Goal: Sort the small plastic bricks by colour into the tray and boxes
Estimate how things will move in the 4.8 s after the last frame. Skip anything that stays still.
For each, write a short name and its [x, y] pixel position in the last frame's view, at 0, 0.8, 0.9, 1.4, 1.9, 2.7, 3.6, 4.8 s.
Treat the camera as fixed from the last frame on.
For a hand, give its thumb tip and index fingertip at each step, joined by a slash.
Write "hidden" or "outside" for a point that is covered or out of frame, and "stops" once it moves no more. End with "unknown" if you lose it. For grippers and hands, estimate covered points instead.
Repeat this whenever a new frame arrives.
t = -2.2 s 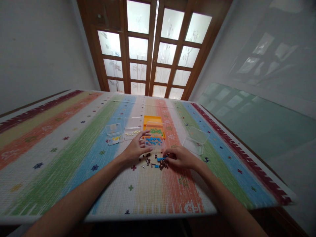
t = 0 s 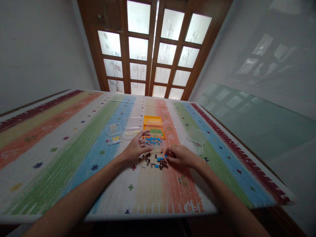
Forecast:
small blue brick: [166, 155] [168, 151] [167, 146] [160, 142] [159, 140] hidden hidden hidden
right hand: [167, 158]/[166, 156] [169, 153]/[167, 151] [168, 149]/[166, 147] [160, 143]/[159, 141] [161, 143]/[158, 141] [164, 143]/[159, 144] [164, 147]/[163, 148] [165, 159]/[162, 161]

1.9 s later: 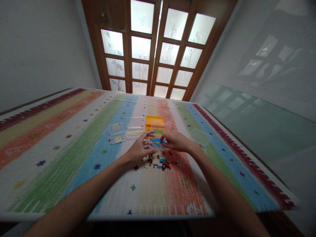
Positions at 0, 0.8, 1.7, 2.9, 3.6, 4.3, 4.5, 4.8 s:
small blue brick: [163, 159] [163, 159] [163, 159] [163, 159] [165, 153] [165, 150] [164, 144] [161, 144]
right hand: [164, 144]/[161, 142] [166, 144]/[162, 144] [167, 148]/[165, 149] [168, 160]/[164, 162] [168, 155]/[165, 156] [168, 152]/[166, 151] [166, 146]/[164, 146] [164, 145]/[162, 147]

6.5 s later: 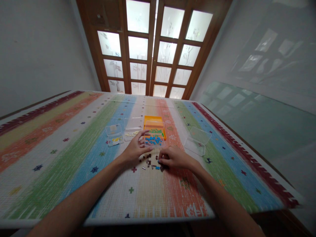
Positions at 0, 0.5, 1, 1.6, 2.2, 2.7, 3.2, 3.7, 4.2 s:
small blue brick: [159, 161] [160, 160] [160, 161] [161, 160] [160, 159] [159, 159] [158, 144] [156, 142] hidden
right hand: [161, 161]/[161, 163] [164, 160]/[160, 160] [162, 163]/[160, 163] [163, 160]/[161, 160] [163, 161]/[160, 159] [163, 161]/[159, 161] [159, 145]/[158, 147] [157, 142]/[156, 143] [158, 145]/[160, 144]

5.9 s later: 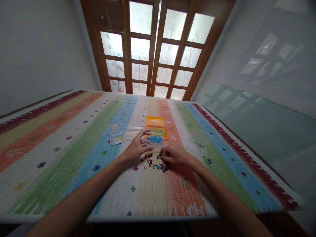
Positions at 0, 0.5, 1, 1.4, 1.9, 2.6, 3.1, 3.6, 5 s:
small blue brick: [159, 167] [159, 167] [159, 167] [159, 167] [159, 167] [158, 168] [161, 151] [162, 146] hidden
right hand: [163, 157]/[160, 158] [163, 157]/[161, 155] [159, 144]/[159, 145] [159, 145]/[157, 146] [164, 143]/[158, 144] [161, 170]/[159, 171] [164, 152]/[162, 154] [162, 147]/[162, 149] [163, 151]/[161, 149]

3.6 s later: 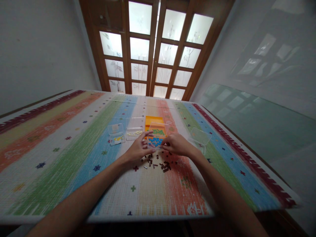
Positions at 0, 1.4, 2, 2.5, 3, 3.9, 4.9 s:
clear plastic box with blue bricks: [156, 142] [155, 142] [155, 142] [156, 141] [158, 142] [159, 142] [175, 137]
left hand: [157, 151]/[154, 133] [156, 151]/[154, 133] [156, 151]/[154, 133] [156, 151]/[154, 133] [156, 152]/[154, 132] [158, 151]/[154, 133] [148, 143]/[143, 152]
right hand: [162, 147]/[162, 149] [163, 151]/[161, 149] [162, 146]/[162, 148] [163, 141]/[162, 142] [165, 153]/[165, 132] [164, 150]/[160, 151] [177, 143]/[175, 144]

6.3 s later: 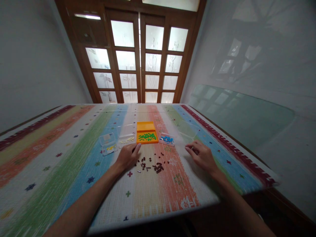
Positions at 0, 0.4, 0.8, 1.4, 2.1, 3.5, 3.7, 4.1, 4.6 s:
empty clear plastic box: [186, 140] [150, 137] [147, 141] stops
left hand: [140, 145]/[136, 154] [145, 149]/[140, 134] [145, 149]/[138, 131] [146, 150]/[137, 132] stops
right hand: [186, 147]/[185, 150] [160, 145]/[159, 148] [158, 146]/[153, 145] [162, 163]/[164, 158] [160, 163]/[157, 158] [160, 161]/[159, 159] [162, 159]/[159, 158] [161, 161]/[162, 161] [159, 160]/[157, 161]

